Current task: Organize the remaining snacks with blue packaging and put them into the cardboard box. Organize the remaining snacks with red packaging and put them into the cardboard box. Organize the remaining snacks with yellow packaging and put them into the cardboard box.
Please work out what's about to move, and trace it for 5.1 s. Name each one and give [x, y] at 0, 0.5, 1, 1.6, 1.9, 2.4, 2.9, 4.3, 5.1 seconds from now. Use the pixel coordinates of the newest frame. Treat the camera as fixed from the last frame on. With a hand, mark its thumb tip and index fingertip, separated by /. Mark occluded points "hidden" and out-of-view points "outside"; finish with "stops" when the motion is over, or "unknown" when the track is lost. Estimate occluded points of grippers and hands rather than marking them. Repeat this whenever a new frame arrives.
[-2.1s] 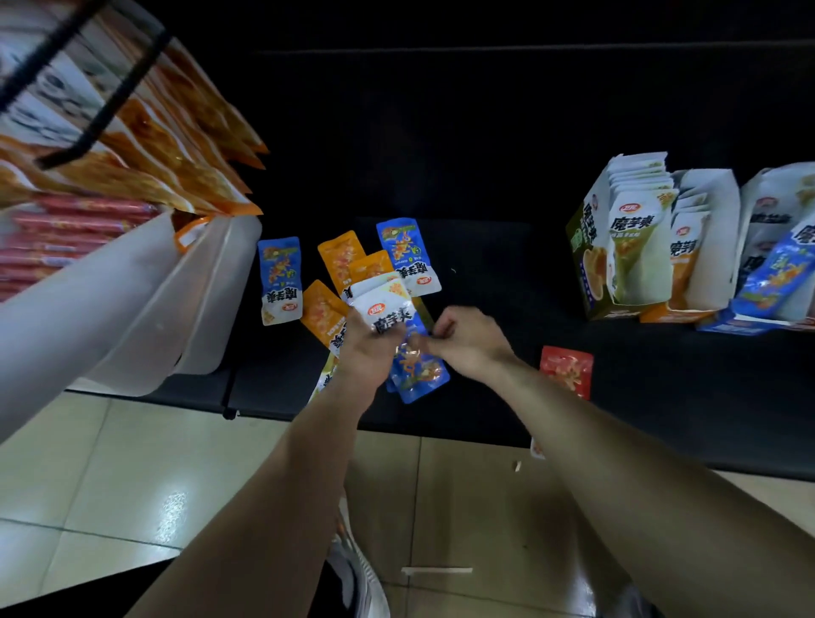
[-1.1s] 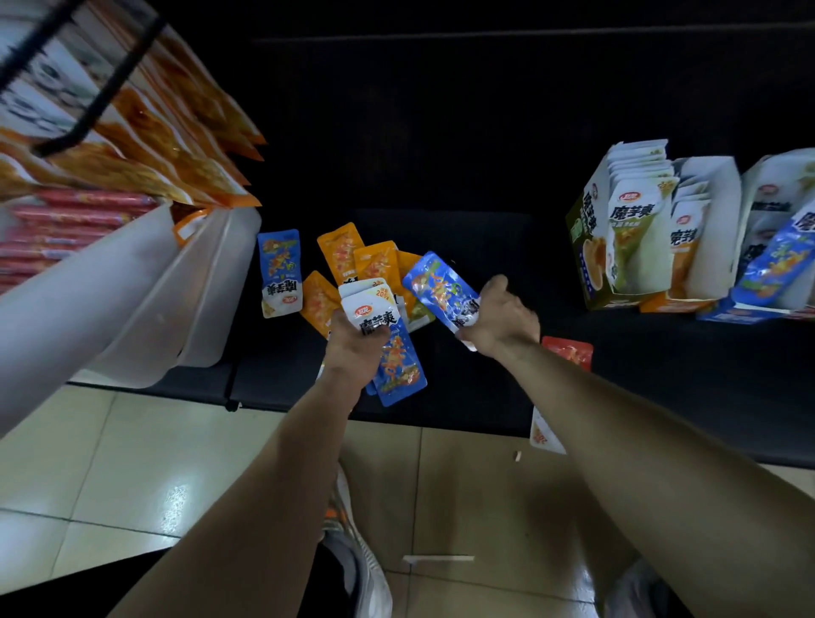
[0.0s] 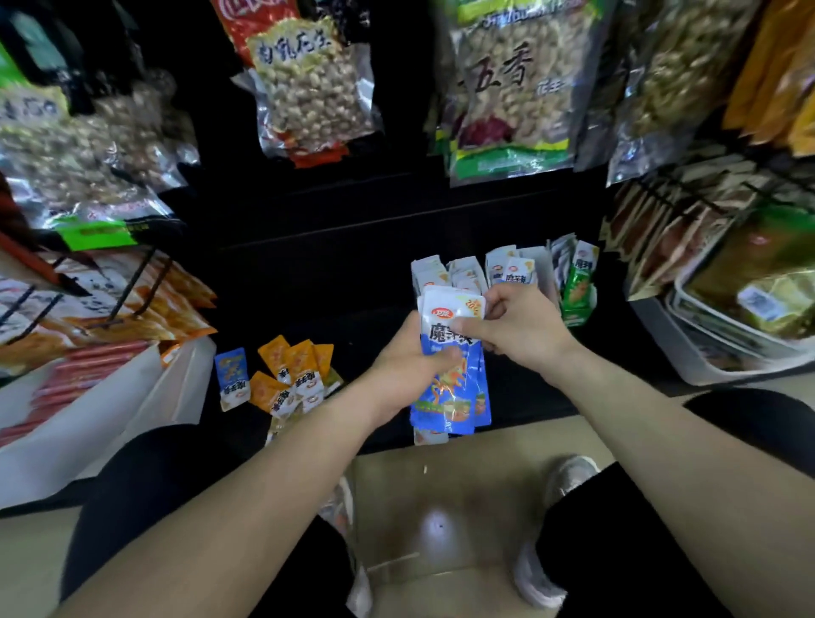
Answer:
stack of blue snack packets: [448, 366] [488, 328] [508, 291] [510, 289] [514, 298] stops
blue snack packet: [452, 350] [490, 325] [509, 291] [512, 291] [515, 299] stops
red snack packet: [430, 436] [430, 436] [430, 436] [430, 436] [430, 436] [430, 436] [429, 406] [502, 327] [538, 286]
left hand: [461, 349]/[450, 319] [497, 323]/[486, 307] [516, 291]/[504, 280] [513, 286]/[492, 271] [523, 304]/[500, 287] [500, 299]/[492, 274] [371, 421]/[370, 419] [507, 311]/[502, 306] [529, 275]/[516, 267]
right hand: [448, 321]/[478, 319] [492, 348]/[494, 320] [538, 336]/[541, 340] [535, 332]/[530, 331] [535, 332]/[529, 333] [517, 336]/[517, 336] [424, 414]/[449, 397] [542, 361]/[539, 360] [557, 358]/[551, 356]

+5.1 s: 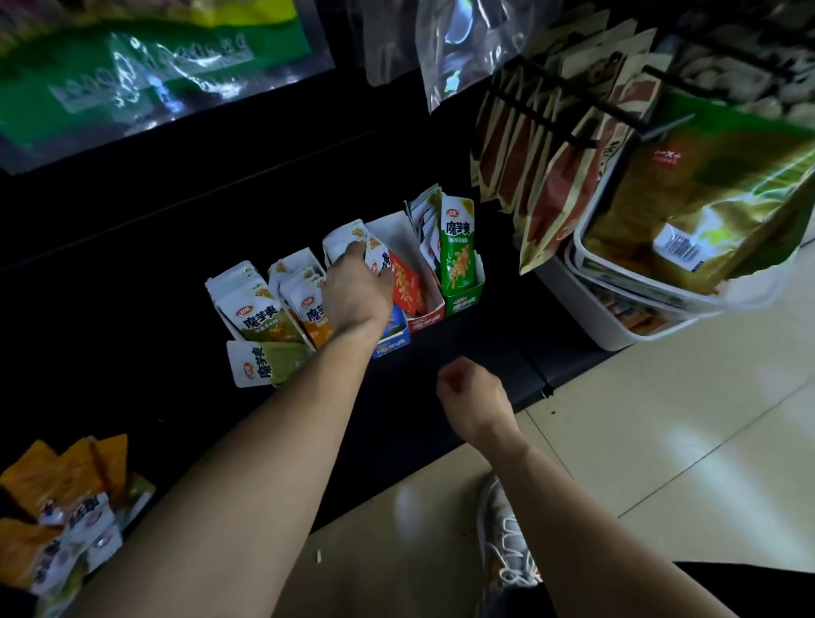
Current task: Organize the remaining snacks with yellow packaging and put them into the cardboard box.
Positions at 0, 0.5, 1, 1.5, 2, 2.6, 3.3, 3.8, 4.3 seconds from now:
yellow snack packet: [59, 611] [59, 611] [59, 611] [90, 585] [197, 530] [266, 486] [314, 485] [319, 482] [265, 480]
yellow snack packet: [139, 494] [139, 494] [139, 494] [139, 494] [139, 494] [204, 464] [233, 466] [255, 469] [237, 482]
left hand: [382, 266]/[363, 256] [317, 380]/[306, 362] outside outside [125, 552]/[113, 516] [209, 548]/[218, 508] [226, 512]/[196, 484] [260, 516]/[211, 471] [233, 497]/[247, 479]
right hand: [445, 379]/[438, 376] [392, 395]/[388, 395] [138, 557]/[147, 546] [142, 562]/[149, 540] [184, 533]/[196, 516] [260, 481]/[260, 474] [312, 489]/[310, 476] [312, 478]/[315, 473] [263, 481]/[265, 471]

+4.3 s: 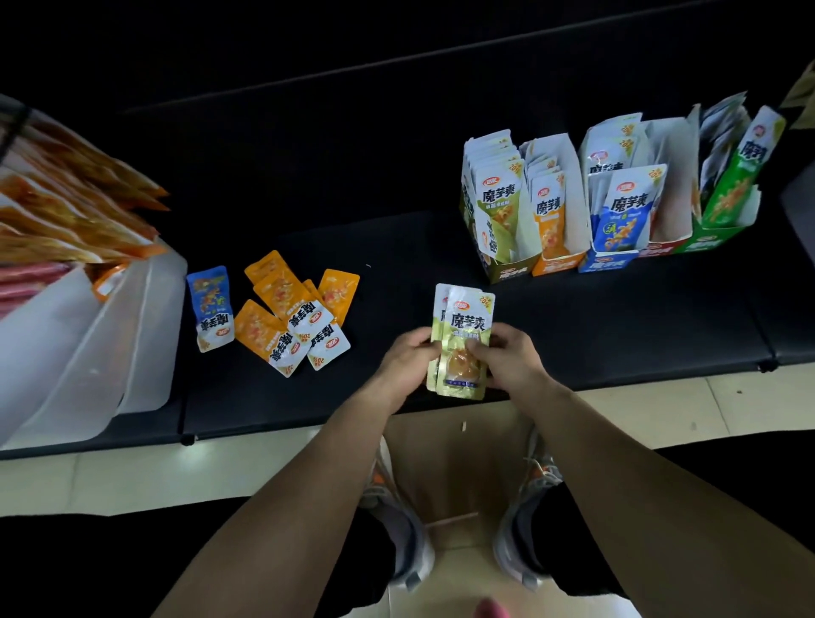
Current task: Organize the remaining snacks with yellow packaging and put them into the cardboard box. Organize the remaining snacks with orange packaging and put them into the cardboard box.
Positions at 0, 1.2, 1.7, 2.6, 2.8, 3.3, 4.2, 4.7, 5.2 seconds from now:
yellow snack packet: [465, 343] [484, 314] [483, 206] [394, 208] [418, 216] [510, 195] [510, 235] stops
yellow snack packet: [439, 336] [479, 318] [471, 212] [384, 215] [409, 222] [499, 199] hidden hidden hidden
orange snack packet: [336, 297] [336, 297] [336, 297] [336, 297] [336, 297] [336, 297] [336, 297] [336, 297] [380, 354]
orange snack packet: [292, 305] [292, 305] [292, 305] [292, 305] [292, 305] [292, 305] [292, 305] [292, 305] [247, 332]
orange snack packet: [269, 336] [269, 336] [269, 336] [269, 336] [269, 336] [269, 336] [269, 336] [269, 336] [295, 332]
left hand: [442, 346]/[455, 336] [482, 316]/[473, 294] [484, 207]/[464, 203] [389, 208]/[386, 198] [417, 214]/[412, 201] [507, 192]/[497, 175] [299, 354]/[277, 328] [357, 388]/[356, 357] [315, 372]/[292, 336]
right hand: [468, 342]/[468, 335] [479, 319]/[489, 307] [556, 305]/[564, 297] [518, 202]/[514, 189] [529, 190]/[512, 188] [581, 239]/[586, 228] [439, 344]/[440, 342] [366, 356]/[353, 315] [379, 375]/[380, 343]

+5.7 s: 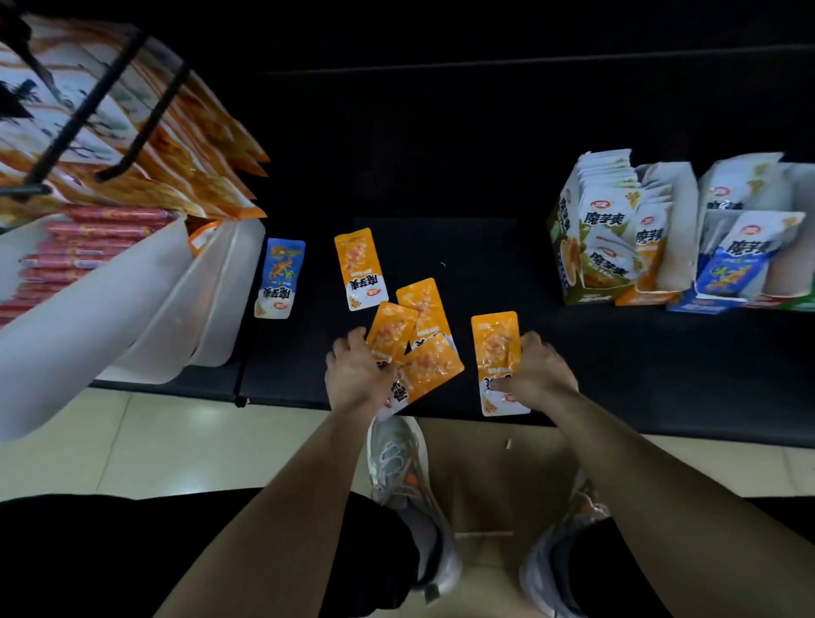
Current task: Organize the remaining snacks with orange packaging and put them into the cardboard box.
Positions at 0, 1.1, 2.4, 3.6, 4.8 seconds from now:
orange snack packet: [498, 363] [335, 357] [342, 338] [347, 345] [342, 346]
orange snack packet: [423, 371] [415, 378] [345, 336] [351, 344] [348, 347]
orange snack packet: [388, 335] [385, 351] [395, 326] [359, 337] [349, 344]
orange snack packet: [424, 312] [424, 312] [424, 312] [418, 327] [352, 344]
left hand: [395, 365]/[359, 332] [346, 349]/[332, 349] [349, 321]/[334, 319] [363, 326]/[341, 323] [353, 326]/[323, 318]
right hand: [492, 386]/[519, 349] [438, 393]/[418, 346] [413, 363]/[440, 329] [434, 358]/[453, 322] [379, 319]/[359, 291]

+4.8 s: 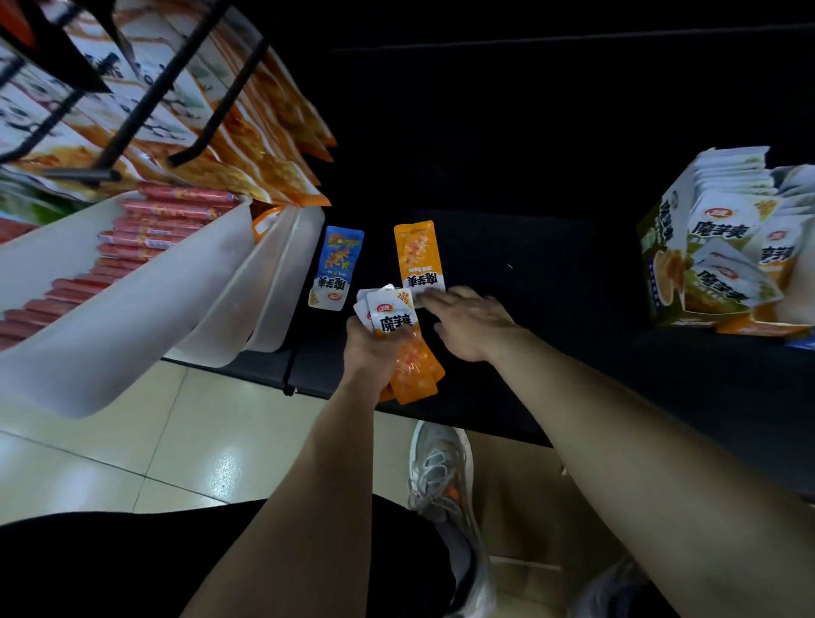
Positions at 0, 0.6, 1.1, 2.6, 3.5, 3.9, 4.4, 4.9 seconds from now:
orange snack packet: [396, 348] [398, 354] [473, 334] outside outside outside outside outside
orange snack packet: [400, 347] [402, 353] [483, 333] outside outside outside outside outside
orange snack packet: [402, 345] [406, 351] [492, 336] outside outside outside outside outside
orange snack packet: [405, 344] [408, 351] [490, 327] outside outside outside outside outside
orange snack packet: [419, 260] [448, 306] [616, 359] outside outside outside outside outside
left hand: [409, 326]/[378, 315] [413, 335]/[386, 317] [516, 314]/[510, 292] outside outside outside outside outside/[813, 142]
right hand: [437, 321]/[417, 289] [458, 347]/[488, 316] [610, 284]/[606, 288] outside outside outside outside outside

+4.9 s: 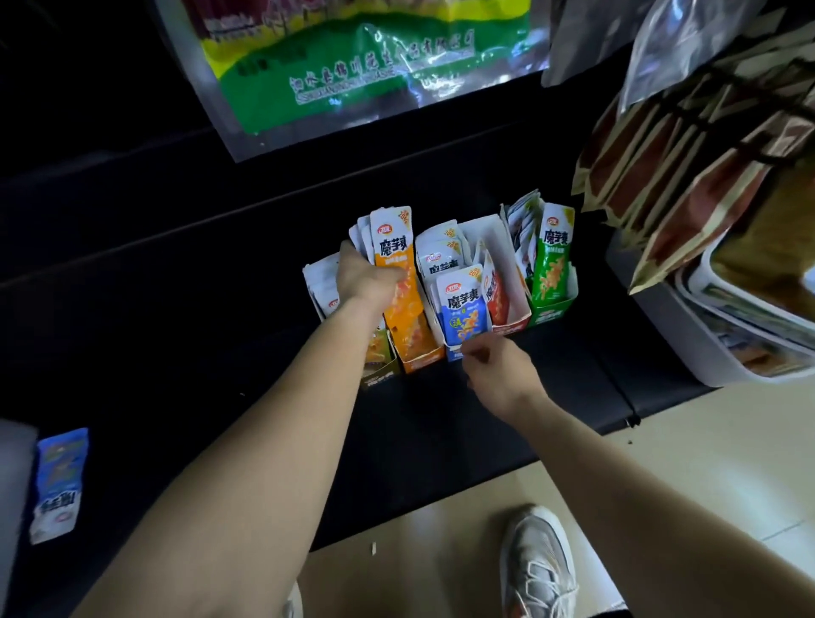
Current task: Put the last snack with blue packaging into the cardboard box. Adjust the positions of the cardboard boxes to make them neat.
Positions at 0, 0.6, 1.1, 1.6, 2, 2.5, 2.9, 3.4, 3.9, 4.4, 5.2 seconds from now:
blue snack packet: [59, 486] [59, 486] [59, 486] [59, 486] [59, 486] [257, 560] [263, 541] [262, 537] [355, 438] [462, 302] [465, 317]
orange snack packet: [388, 270] [407, 303] hidden hidden hidden hidden hidden hidden hidden hidden hidden
orange snack packet: [392, 269] [408, 303] hidden hidden hidden hidden hidden hidden hidden hidden hidden
orange snack packet: [395, 268] [410, 303] hidden hidden hidden hidden hidden hidden hidden hidden hidden
orange snack packet: [397, 268] [411, 303] hidden hidden hidden hidden hidden hidden hidden hidden hidden
orange snack packet: [399, 268] [412, 303] [411, 314] stops
left hand: [401, 272]/[354, 245] [417, 297]/[384, 258] [274, 371]/[274, 355] [118, 564]/[81, 525] [140, 533]/[86, 509] [229, 543]/[196, 516] [230, 527]/[221, 530] [270, 538]/[237, 530] [357, 414]/[352, 402] [455, 285]/[432, 262] [334, 354]/[340, 330]
right hand: [468, 357]/[460, 351] [456, 361]/[449, 355] [383, 400]/[378, 416] [217, 528]/[225, 521] [234, 535]/[241, 525] [278, 531]/[282, 526] [308, 522]/[312, 516] [279, 551]/[279, 529] [442, 445]/[444, 429] [545, 418]/[544, 410] [370, 402]/[364, 354]

